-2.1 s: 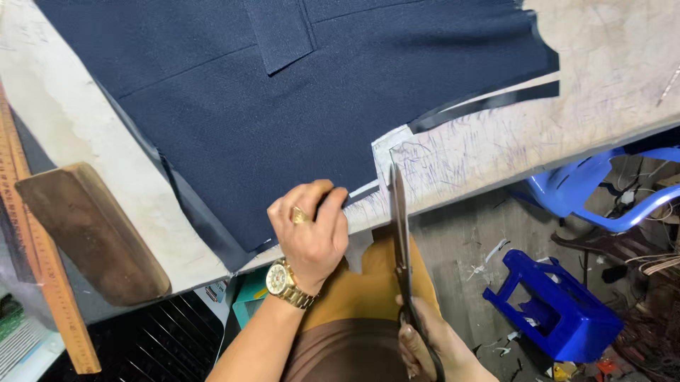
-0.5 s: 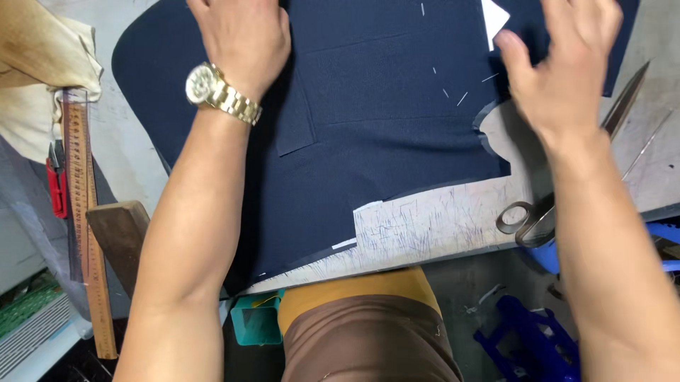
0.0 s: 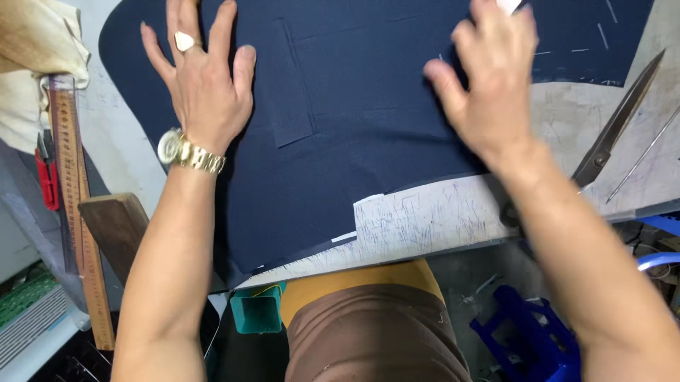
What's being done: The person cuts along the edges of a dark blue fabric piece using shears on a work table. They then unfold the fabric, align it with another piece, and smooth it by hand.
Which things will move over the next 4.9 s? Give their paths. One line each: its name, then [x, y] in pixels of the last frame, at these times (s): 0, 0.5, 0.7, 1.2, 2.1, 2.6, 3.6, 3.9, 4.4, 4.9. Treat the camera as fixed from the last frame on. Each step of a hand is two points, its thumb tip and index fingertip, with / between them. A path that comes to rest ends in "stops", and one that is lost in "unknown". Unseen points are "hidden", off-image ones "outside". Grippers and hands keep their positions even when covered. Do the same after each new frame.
dark blue lined jacket panel: [356, 69] [349, 87] [349, 87] [349, 87] [349, 87] [349, 87] [340, 89] stops
left hand: [248, 46]/[234, 5] [323, 194]/[338, 184] [336, 192]/[351, 183] [347, 192]/[359, 183] [333, 192]/[345, 180] [340, 198]/[349, 185] [369, 225]/[379, 209] [352, 213]/[359, 195] [348, 211]/[362, 192] [309, 195]/[320, 175]
right hand: [428, 62]/[458, 43] [421, 207]/[428, 202] [443, 197]/[449, 189] [396, 226]/[392, 217] [403, 231]/[391, 221] [423, 209]/[416, 197] [414, 215]/[409, 204] [403, 223]/[397, 211] [427, 212]/[429, 201] [470, 171]/[474, 174]

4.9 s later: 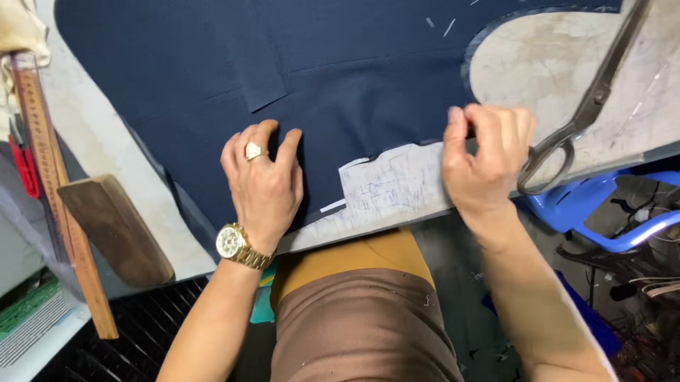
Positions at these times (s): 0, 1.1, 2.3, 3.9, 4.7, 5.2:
dark blue lined jacket panel: [313, 48] [335, 38] stops
left hand: [291, 158]/[298, 133] [312, 197]/[324, 184] outside outside [212, 203]/[176, 184] [224, 212]/[174, 189]
right hand: [456, 111]/[460, 113] [359, 148]/[352, 140] unknown

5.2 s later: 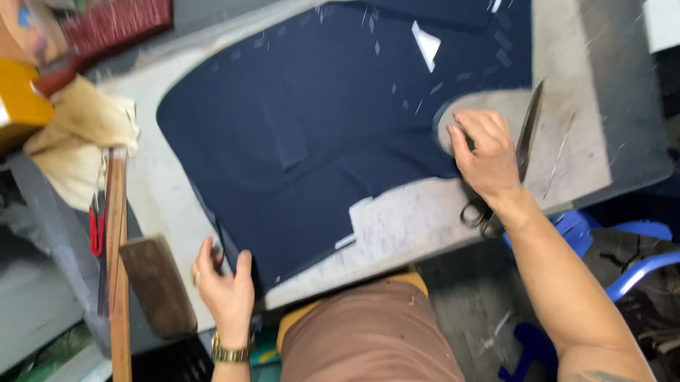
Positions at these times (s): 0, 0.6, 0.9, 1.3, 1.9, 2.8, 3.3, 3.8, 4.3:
large metal tailor's shears: [522, 159] [522, 159] [522, 159] [522, 159] [522, 159] [509, 149] [509, 120] [480, 188] [503, 200]
dark blue lined jacket panel: [340, 117] [338, 116] [341, 111] [317, 122] [245, 224] [266, 189] [266, 189] [266, 189] [290, 208]
left hand: [244, 254]/[208, 237] [198, 146]/[179, 124] [182, 113]/[161, 102] outside [168, 212]/[170, 189] [375, 205]/[372, 196] [372, 197]/[371, 187] [394, 202]/[394, 198] [384, 207]/[380, 198]
right hand: [455, 126]/[454, 116] [435, 12]/outside outside [621, 176]/[631, 163] [316, 331]/[328, 320] [489, 202]/[494, 176] [509, 171]/[524, 142] [506, 219]/[493, 213] [533, 232]/[520, 231]

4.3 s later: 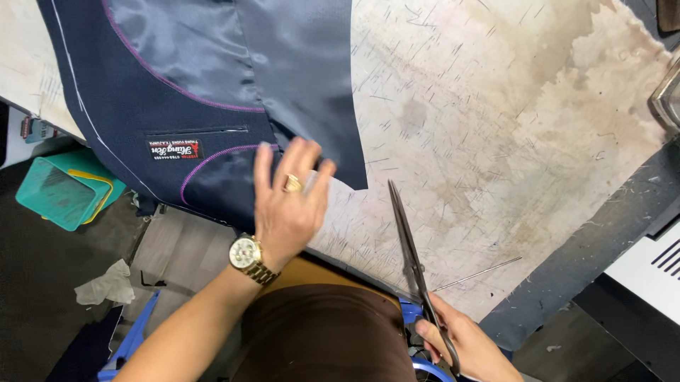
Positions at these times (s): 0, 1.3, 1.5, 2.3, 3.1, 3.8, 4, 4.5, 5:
large metal tailor's shears: [416, 271] [413, 274] [414, 274] [397, 253] [387, 244] [384, 236] [383, 234] [380, 228] [380, 224]
left hand: [330, 184]/[336, 172] [353, 191]/[354, 160] [358, 190]/[361, 161] [348, 178]/[354, 183] stops
right hand: [414, 324]/[405, 310] [417, 326]/[402, 319] [416, 327]/[407, 327] [395, 302]/[389, 293] [376, 292]/[376, 284] [372, 283]/[373, 280] [370, 280]/[370, 273] [367, 274]/[371, 277] [374, 269]/[366, 259]

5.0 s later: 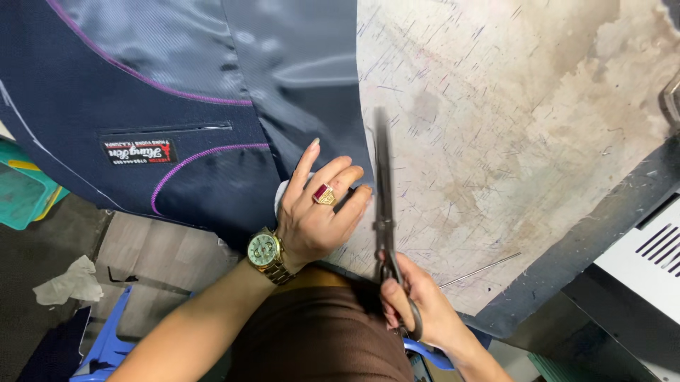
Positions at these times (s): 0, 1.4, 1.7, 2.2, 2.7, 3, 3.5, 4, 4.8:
large metal tailor's shears: [384, 226] [371, 206] [371, 198] [366, 192] [364, 178] [363, 178] [360, 170] [361, 166] [362, 152]
left hand: [364, 190]/[364, 190] [358, 157]/[347, 151] [354, 156]/[346, 151] [349, 153]/[342, 152] [343, 151]/[338, 145] [341, 151]/[337, 144] [332, 146]/[331, 143] [328, 147]/[329, 143] [319, 143]/[323, 144]
right hand: [383, 281]/[372, 267] [358, 261]/[355, 244] [362, 257]/[356, 247] [349, 247]/[348, 234] [345, 234]/[344, 221] [340, 232]/[341, 227] [338, 223]/[336, 218] [332, 219]/[335, 215] [330, 209]/[336, 208]

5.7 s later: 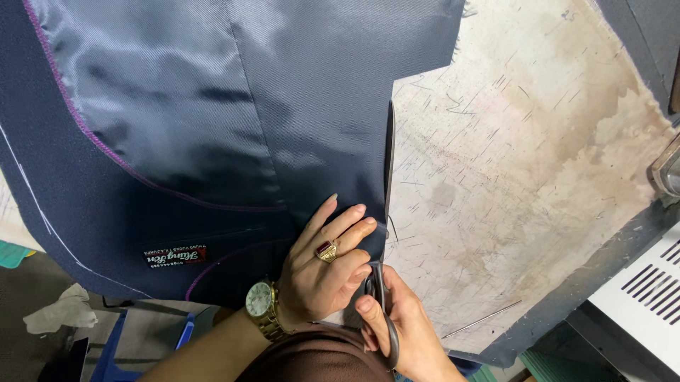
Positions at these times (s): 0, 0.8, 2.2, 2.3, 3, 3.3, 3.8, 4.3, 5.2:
large metal tailor's shears: [385, 233] [385, 223] [415, 247] [451, 235] [543, 94] [542, 85] [541, 80] [567, 188] [555, 262]
left hand: [364, 273]/[364, 257] [355, 272]/[359, 258] [381, 278]/[377, 251] [390, 269]/[382, 250] [400, 193]/[403, 187] [398, 191]/[399, 183] [399, 190]/[399, 181] [429, 182]/[428, 131] [432, 340]/[430, 303]
right hand: [358, 299]/[357, 290] [355, 295]/[357, 285] [422, 322]/[398, 287] [474, 309]/[436, 276] [623, 148]/[582, 103] [631, 133]/[582, 84] [636, 126]/[584, 77] [576, 260]/[573, 220] [519, 302]/[539, 279]

